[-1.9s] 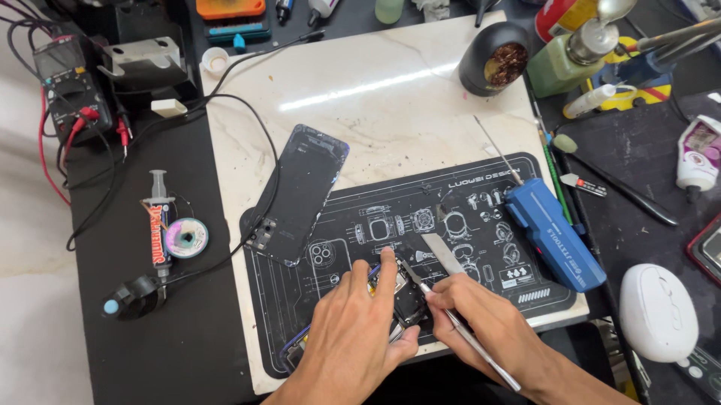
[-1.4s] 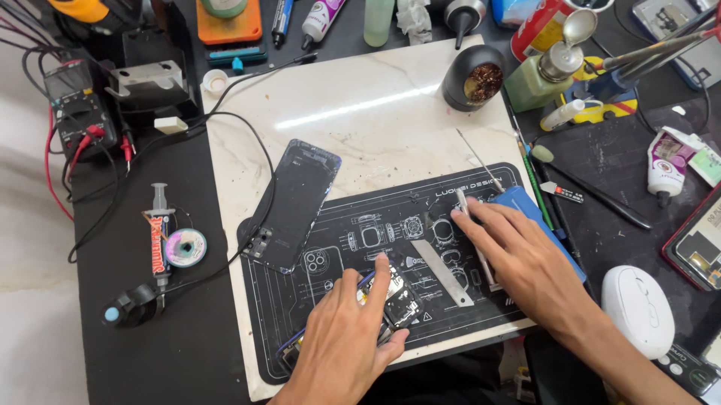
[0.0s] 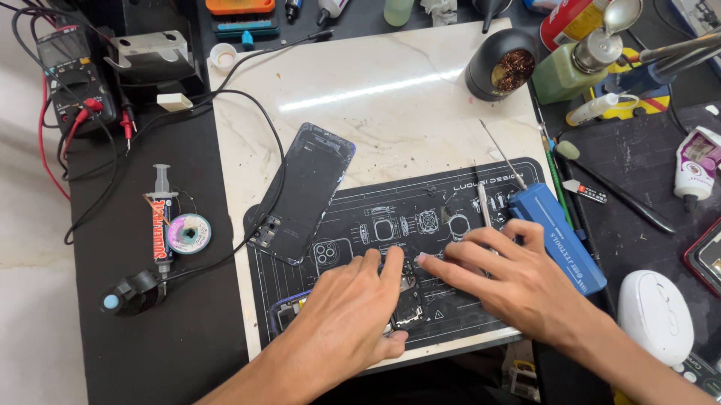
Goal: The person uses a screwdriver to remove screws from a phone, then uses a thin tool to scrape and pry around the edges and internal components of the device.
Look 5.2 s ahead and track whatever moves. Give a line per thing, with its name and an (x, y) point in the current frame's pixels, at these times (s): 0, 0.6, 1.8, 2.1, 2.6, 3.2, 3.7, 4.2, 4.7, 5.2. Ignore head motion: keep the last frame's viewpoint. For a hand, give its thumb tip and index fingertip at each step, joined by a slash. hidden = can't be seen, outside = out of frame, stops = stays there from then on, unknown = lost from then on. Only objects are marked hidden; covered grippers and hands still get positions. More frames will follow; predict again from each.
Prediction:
flat snap-off cutter blade: (434, 264) (432, 263) (432, 262) (433, 262) (433, 264) (432, 267) (429, 271) (429, 273) (425, 277) (423, 280)
right hand: (466, 281)/(426, 256) (460, 272)/(416, 253) (465, 278)/(419, 255) (467, 282)/(420, 255) (469, 280)/(422, 255) (461, 293)/(425, 258) (450, 301)/(424, 262) (448, 302)/(426, 265) (444, 305)/(424, 268) (439, 308)/(422, 269)

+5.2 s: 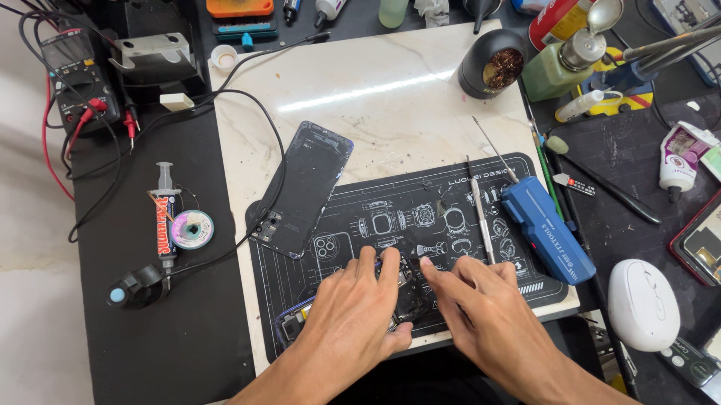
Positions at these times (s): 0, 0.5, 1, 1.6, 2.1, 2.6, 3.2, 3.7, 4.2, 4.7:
flat snap-off cutter blade: (425, 272) (424, 274) (428, 272) (426, 273) (423, 274) (423, 275) (424, 276) (424, 278) (446, 231) (459, 241)
right hand: (441, 301)/(423, 263) (435, 303)/(421, 265) (447, 297)/(425, 261) (442, 296)/(422, 262) (438, 302)/(418, 264) (437, 306)/(420, 266) (436, 307)/(420, 265) (437, 308)/(421, 270) (444, 249)/(448, 218) (478, 226)/(483, 200)

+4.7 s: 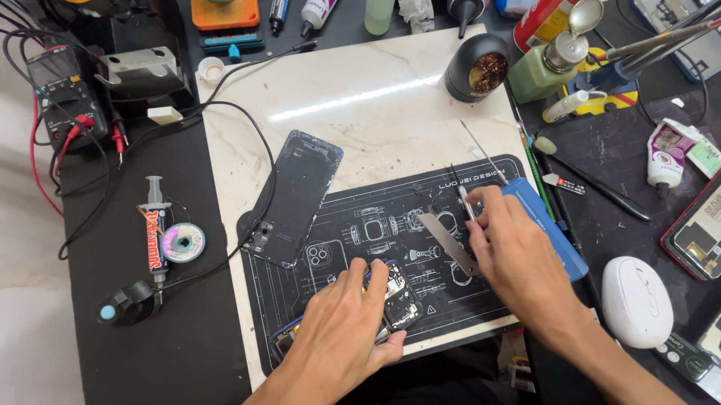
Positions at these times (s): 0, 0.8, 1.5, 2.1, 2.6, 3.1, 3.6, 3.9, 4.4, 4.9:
silver-handled precision knife: (470, 214) (548, 338) (483, 328) (466, 331) (459, 321) (457, 320) (456, 317) (455, 318) (458, 308) (461, 303)
right hand: (469, 227)/(472, 201) (546, 317)/(511, 350) (440, 305)/(441, 293) (422, 311)/(430, 302) (420, 305)/(426, 298) (417, 307)/(426, 298) (420, 307)/(428, 297) (419, 306)/(431, 296) (423, 300)/(427, 290) (425, 302)/(428, 290)

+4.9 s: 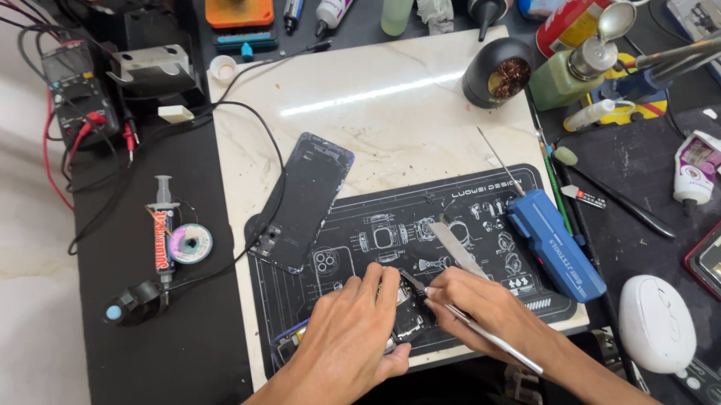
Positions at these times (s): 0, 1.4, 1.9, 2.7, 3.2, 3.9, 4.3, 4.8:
silver-handled precision knife: (471, 323) (472, 321) (471, 320) (471, 323) (474, 312) (470, 335) (460, 335) (473, 310)

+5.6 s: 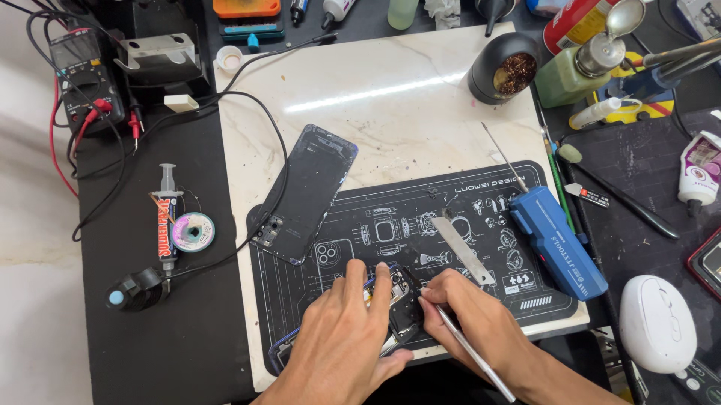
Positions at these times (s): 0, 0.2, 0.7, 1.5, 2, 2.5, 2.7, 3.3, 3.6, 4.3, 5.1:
opened blue-framed smartphone: (347, 325) (343, 320) (339, 312) (345, 324) (347, 328) (339, 315) (336, 314) (332, 312) (338, 320) (338, 313) (341, 305)
silver-handled precision knife: (458, 335) (459, 333) (456, 318) (467, 334) (451, 337) (450, 319) (451, 319) (482, 316) (471, 330) (499, 222) (499, 222)
flat snap-off cutter blade: (463, 251) (463, 251) (463, 251) (463, 251) (463, 251) (463, 251) (463, 251) (463, 251) (463, 251) (456, 243) (436, 269)
left hand: (403, 361)/(382, 266) (394, 358)/(380, 268) (386, 355)/(384, 264) (398, 360)/(381, 269) (404, 362)/(380, 272) (391, 356)/(382, 262) (380, 358)/(382, 262) (376, 355)/(379, 265) (391, 358)/(378, 265) (384, 349)/(390, 263) (381, 346)/(390, 258)
right hand: (423, 311)/(432, 297) (425, 310)/(431, 295) (428, 308)/(429, 290) (427, 307)/(438, 297) (418, 311)/(427, 296) (423, 302)/(431, 292) (424, 303)/(432, 292) (441, 295)/(443, 286) (432, 301)/(439, 290) (454, 264)/(462, 229) (468, 286)/(423, 261)

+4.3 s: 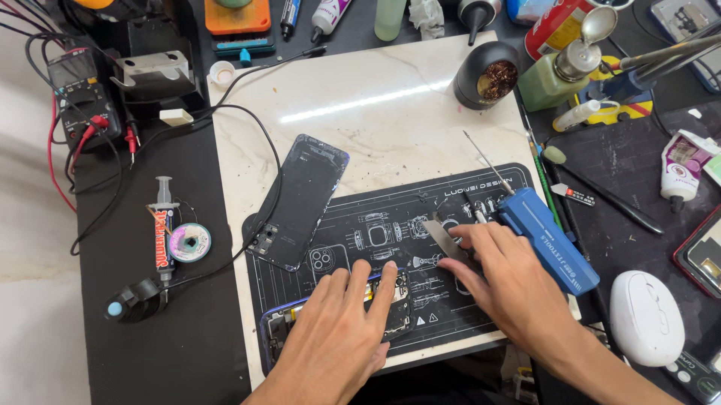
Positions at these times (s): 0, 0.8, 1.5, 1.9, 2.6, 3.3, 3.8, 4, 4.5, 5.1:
opened blue-framed smartphone: (336, 317) (338, 310) (339, 308) (339, 308) (339, 309) (340, 309) (341, 309) (341, 309) (342, 311) (351, 320)
flat snap-off cutter blade: (448, 245) (432, 272) (430, 271) (430, 271) (431, 272) (431, 275) (428, 278) (427, 278) (428, 280) (442, 261)
left hand: (382, 352)/(386, 266) (379, 349)/(385, 262) (384, 347)/(385, 262) (384, 346)/(384, 260) (384, 347)/(387, 261) (385, 345)/(387, 262) (387, 347)/(386, 261) (389, 344)/(386, 258) (391, 345)/(385, 260) (402, 352)/(384, 263)
right hand: (449, 266)/(455, 232) (463, 287)/(417, 264) (456, 293)/(417, 264) (465, 291)/(417, 262) (467, 294)/(423, 262) (463, 298)/(423, 264) (458, 304)/(423, 267) (454, 307)/(422, 270) (446, 306)/(422, 271) (455, 274)/(449, 246)

